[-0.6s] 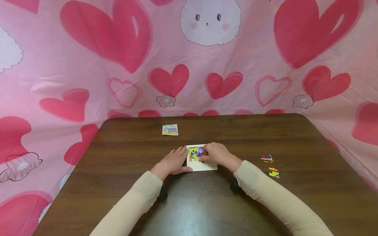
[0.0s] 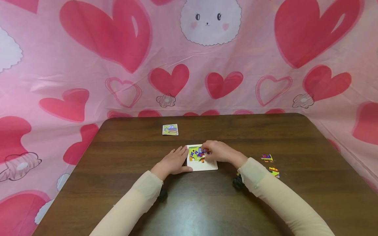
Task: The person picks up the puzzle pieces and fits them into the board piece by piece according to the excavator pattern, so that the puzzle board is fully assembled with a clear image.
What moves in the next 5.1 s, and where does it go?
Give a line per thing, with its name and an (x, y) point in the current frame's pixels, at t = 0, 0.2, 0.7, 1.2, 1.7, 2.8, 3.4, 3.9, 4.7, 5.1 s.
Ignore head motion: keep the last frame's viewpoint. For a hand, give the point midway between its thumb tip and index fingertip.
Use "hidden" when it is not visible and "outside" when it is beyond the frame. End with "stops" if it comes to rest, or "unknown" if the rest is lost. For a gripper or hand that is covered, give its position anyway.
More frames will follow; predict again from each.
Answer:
right hand: (203, 157) (203, 158) (203, 158) (201, 158) (200, 159) (200, 159) (200, 161) (199, 161) (224, 149) (248, 147)

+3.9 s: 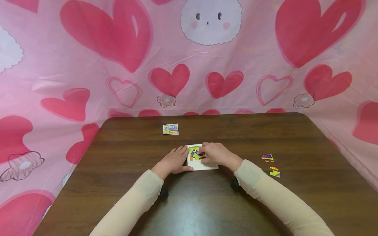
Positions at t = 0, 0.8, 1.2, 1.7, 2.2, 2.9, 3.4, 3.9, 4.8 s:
purple excavator body puzzle piece: (268, 157) (268, 157) (268, 157) (268, 157) (268, 158) (263, 153) (238, 145) (215, 149) (208, 153)
right hand: (200, 161) (225, 149) (249, 147) (269, 157) (273, 160) (269, 157) (244, 149) (220, 152) (212, 157)

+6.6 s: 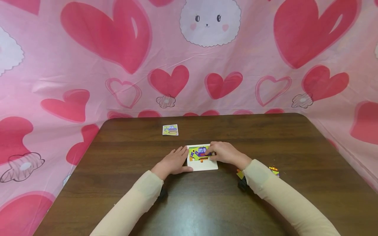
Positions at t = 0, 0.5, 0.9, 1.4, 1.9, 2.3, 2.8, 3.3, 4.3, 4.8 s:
green puzzle piece with blue corner: (240, 174) (240, 174) (240, 174) (241, 175) (242, 175) (235, 170) (221, 164) (202, 163) (193, 164) (193, 164)
right hand: (207, 159) (217, 155) (233, 162) (244, 177) (245, 178) (239, 174) (223, 168) (204, 166) (195, 169) (194, 169)

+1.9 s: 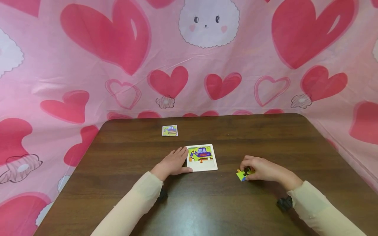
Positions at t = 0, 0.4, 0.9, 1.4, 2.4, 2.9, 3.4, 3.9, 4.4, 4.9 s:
green puzzle piece with blue corner: (242, 176) (235, 171) (220, 164) (201, 164) (193, 165) stops
right hand: (245, 179) (238, 174) (223, 168) (204, 166) (195, 169) (194, 169) (196, 165) (214, 157) (237, 159) (254, 170)

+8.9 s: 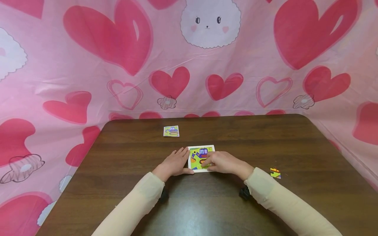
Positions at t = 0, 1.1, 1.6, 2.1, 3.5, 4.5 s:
green puzzle piece with orange track: (275, 173) (275, 173) (275, 173) (275, 173) (267, 165) hidden
right hand: (204, 172) (233, 158) (249, 159) (264, 165) (271, 169) unknown

